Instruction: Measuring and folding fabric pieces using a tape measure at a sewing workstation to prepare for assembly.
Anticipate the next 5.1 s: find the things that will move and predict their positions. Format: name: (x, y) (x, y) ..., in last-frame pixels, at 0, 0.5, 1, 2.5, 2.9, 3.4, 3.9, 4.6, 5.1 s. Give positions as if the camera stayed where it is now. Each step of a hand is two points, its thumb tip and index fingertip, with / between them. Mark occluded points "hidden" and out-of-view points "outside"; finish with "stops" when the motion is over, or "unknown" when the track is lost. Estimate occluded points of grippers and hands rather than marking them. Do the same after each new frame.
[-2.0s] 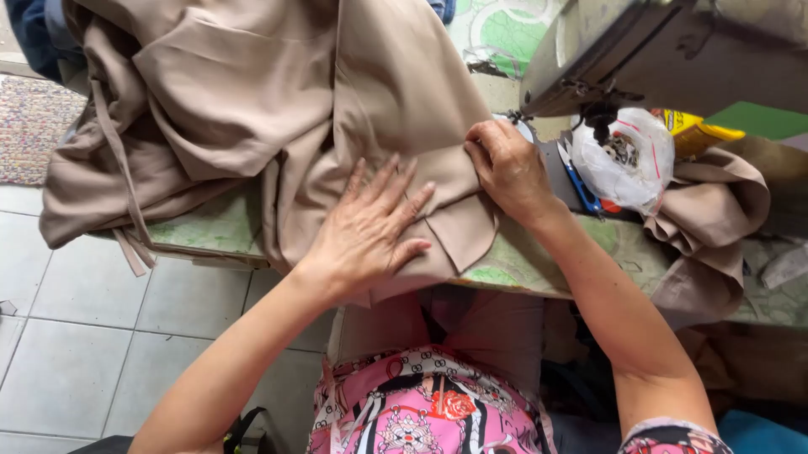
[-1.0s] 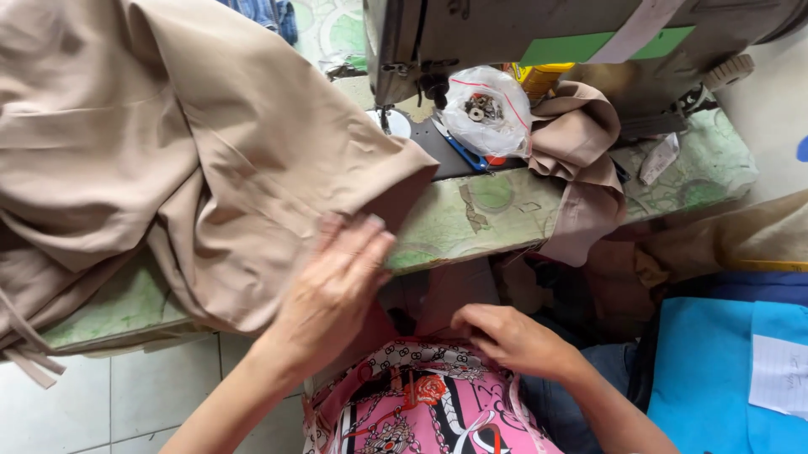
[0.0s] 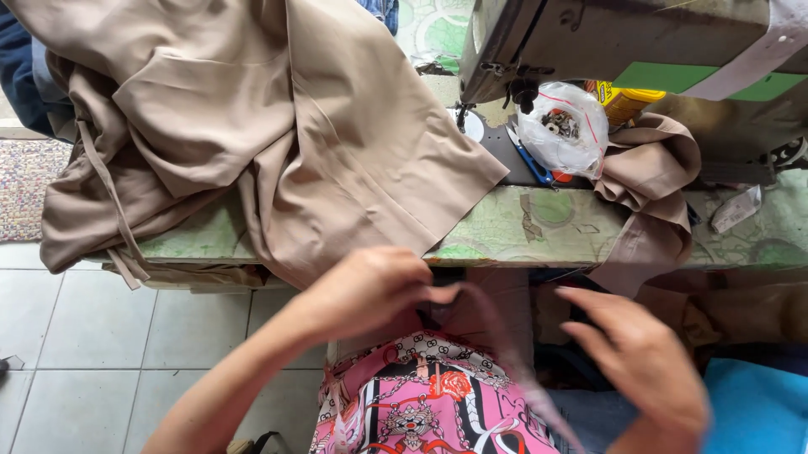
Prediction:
beige fabric garment: (259, 126) (262, 116) (261, 107) (269, 106) (268, 100) (267, 114) (255, 102) stops
pink tape measure: (495, 330) (509, 301) (460, 284) (470, 280) (471, 273) (463, 252) (468, 237) (415, 232) (415, 234)
left hand: (437, 294)/(427, 290) (411, 257)/(407, 252) (400, 249)/(398, 247) (409, 256)/(407, 244) (404, 249)/(405, 243) (350, 160)/(353, 159) (370, 189)/(377, 172) (357, 191)/(368, 163) (355, 193)/(364, 163)
right hand: (569, 331)/(564, 292) (509, 255)/(502, 253) (489, 240)/(483, 235) (487, 216)/(481, 202) (475, 224)/(463, 215) (421, 163)/(420, 159) (426, 163)/(421, 163) (380, 179)/(384, 172) (379, 177)/(384, 171)

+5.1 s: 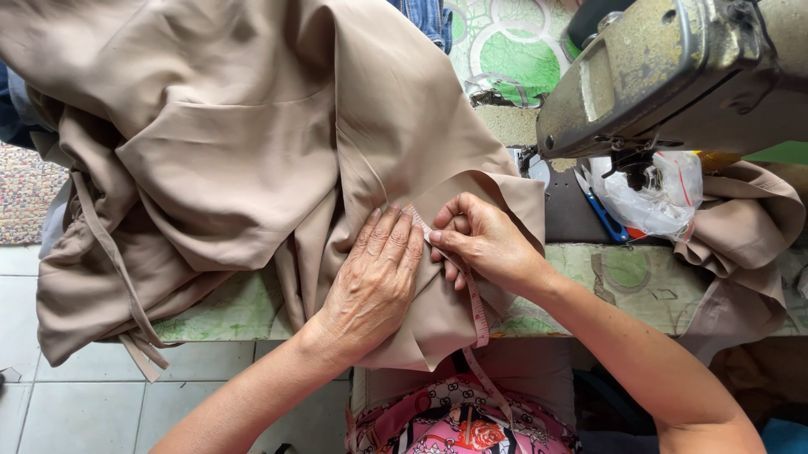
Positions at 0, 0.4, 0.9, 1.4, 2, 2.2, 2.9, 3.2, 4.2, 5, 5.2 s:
beige fabric garment: (297, 177) (298, 170) (306, 163) (306, 168) (308, 167) (306, 166) (302, 167) (302, 165) (328, 172) stops
pink tape measure: (478, 313) (451, 287) (467, 305) (477, 304) (478, 304) (479, 304) (478, 306) (477, 305) (508, 321) stops
orange tailor's chalk: (635, 233) (635, 233) (635, 233) (662, 254) hidden hidden hidden hidden (552, 321) (550, 309) (513, 276)
left hand: (408, 263)/(419, 228) (415, 269)/(425, 227) (430, 279)/(443, 242) (428, 278)/(438, 246) (424, 277)/(437, 251) (426, 277)/(439, 246) (423, 272)/(437, 237) (424, 277)/(437, 246) (461, 326)/(493, 287) (462, 333)/(493, 289) (462, 334)/(492, 290)
right hand: (431, 237)/(434, 226) (463, 287)/(465, 280) (665, 247)/(663, 220) (659, 263)/(664, 250) (553, 281)/(539, 274) (480, 237)/(475, 231) (446, 231)/(441, 228) (506, 233)/(478, 231) (564, 339)/(547, 321) (553, 333)/(545, 312) (517, 286)/(513, 269)

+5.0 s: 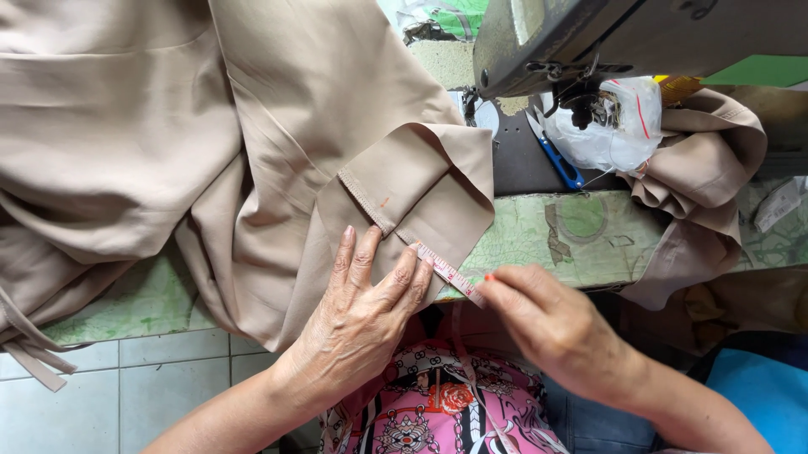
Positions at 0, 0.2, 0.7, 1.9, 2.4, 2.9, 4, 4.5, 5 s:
beige fabric garment: (215, 145) (212, 146) (211, 148) (183, 138) (183, 139) (176, 137) (182, 134) (186, 134) (178, 130)
pink tape measure: (465, 288) (465, 286) (457, 303) (466, 356) stops
orange tailor's chalk: (489, 277) (446, 245) hidden hidden hidden (545, 182) stops
left hand: (398, 309)/(428, 259) (398, 310)/(428, 261) (400, 310)/(430, 263) (372, 207)/(347, 190) (356, 198)/(360, 195) (345, 201)/(349, 202) (357, 202)/(341, 197) (363, 206)/(348, 190) (354, 215)/(361, 216)
right hand: (493, 302)/(483, 281) (451, 256)/(445, 237) (417, 254)/(410, 240) (382, 168)/(362, 128) (395, 153)/(382, 172) (391, 156)/(377, 177) (384, 183)/(391, 180) (395, 178)/(390, 170) (391, 180)/(391, 191)

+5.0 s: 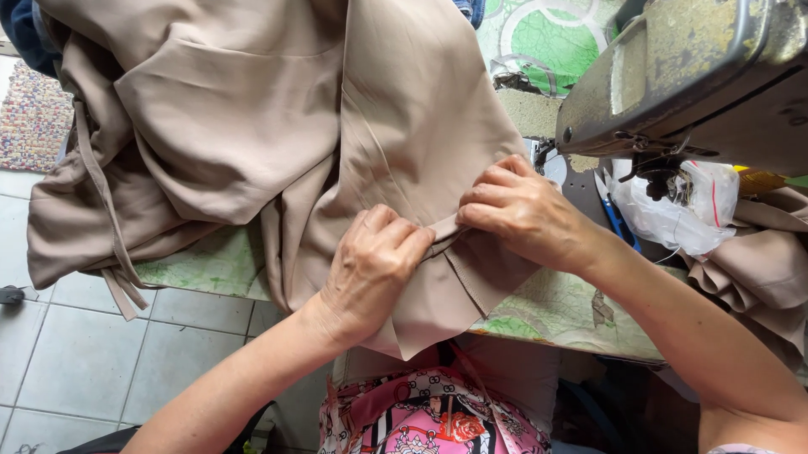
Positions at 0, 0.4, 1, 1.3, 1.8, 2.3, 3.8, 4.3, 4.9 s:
beige fabric garment: (297, 132) (296, 135) (310, 140) (344, 122) (354, 129) (326, 135) (303, 140) (304, 139) (309, 140)
left hand: (422, 237)/(428, 240) (429, 258)/(426, 253) (443, 250)/(432, 231) (452, 250)/(443, 243) (446, 248)/(438, 241) (458, 248)/(445, 248) (450, 244)/(454, 240) (446, 244)/(452, 238) (445, 241)/(453, 219)
right hand: (463, 214)/(459, 223) (469, 238)/(461, 226) (458, 235)/(458, 216) (488, 236)/(479, 230) outside outside (475, 234)/(462, 237) (468, 230)/(468, 232) (468, 240)/(467, 230)

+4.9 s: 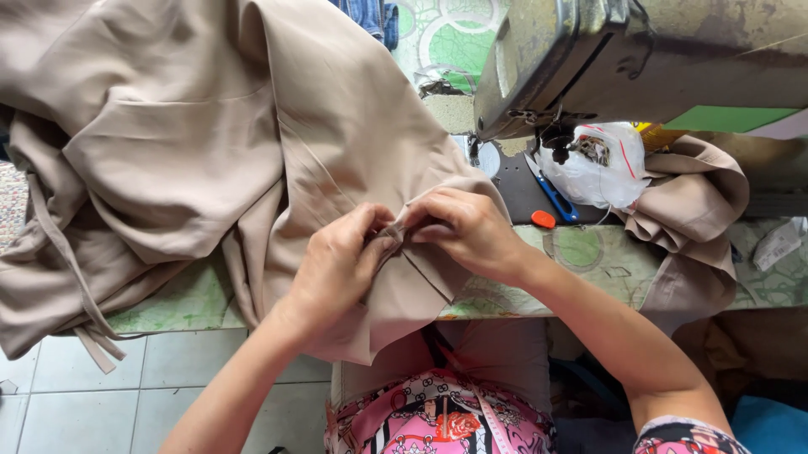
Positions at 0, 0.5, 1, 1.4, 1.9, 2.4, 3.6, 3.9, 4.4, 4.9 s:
beige fabric garment: (242, 170) (238, 170) (233, 174) (247, 171) (247, 171) (250, 170) (242, 188) stops
left hand: (389, 240)/(391, 218) (389, 238)/(400, 233) (408, 222)/(441, 204) (450, 306)/(445, 267) (421, 288)/(413, 254) (400, 249)/(410, 216) (405, 308)/(423, 287) (411, 309)/(430, 275) (409, 309)/(427, 274) (398, 332)/(404, 306)
right hand: (406, 234)/(404, 225) (450, 227)/(447, 217) (367, 307)/(355, 285) (406, 415)/(377, 391) (485, 260)/(460, 231) (450, 218)/(426, 192) (437, 276)/(436, 269) (437, 268)/(436, 263) (466, 246)/(449, 239) (449, 285)/(425, 272)

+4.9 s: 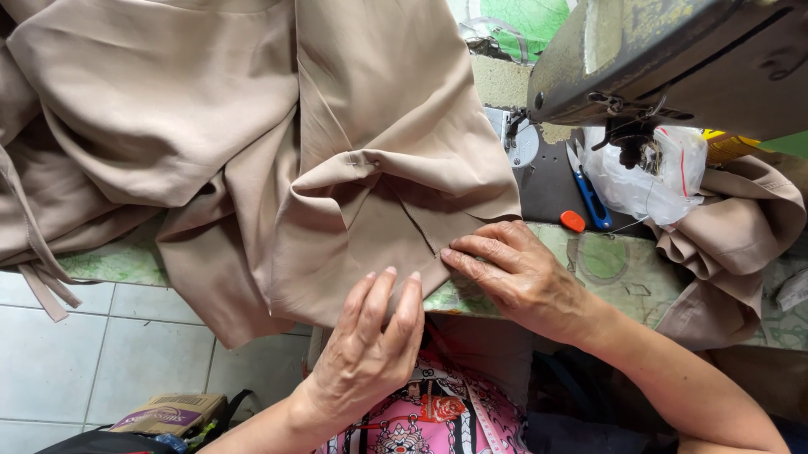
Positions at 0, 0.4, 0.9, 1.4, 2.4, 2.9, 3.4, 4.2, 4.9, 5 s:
beige fabric garment: (246, 124) (249, 123) (251, 120) (251, 119) (256, 112) (266, 121) (254, 114) (264, 109) stops
left hand: (407, 314)/(416, 286) (396, 301)/(395, 291) (371, 273)/(393, 244) (375, 283)/(432, 235) (447, 247)/(447, 238) (494, 198)/(487, 185) (482, 196)/(494, 122) (520, 169)/(516, 84) stops
right hand: (470, 270)/(446, 252) (452, 284)/(444, 253) (442, 247)/(448, 239) (440, 247)/(442, 233) (482, 213)/(465, 202) (522, 205)/(501, 194) (516, 203)/(486, 186) (556, 181)/(525, 170) stops

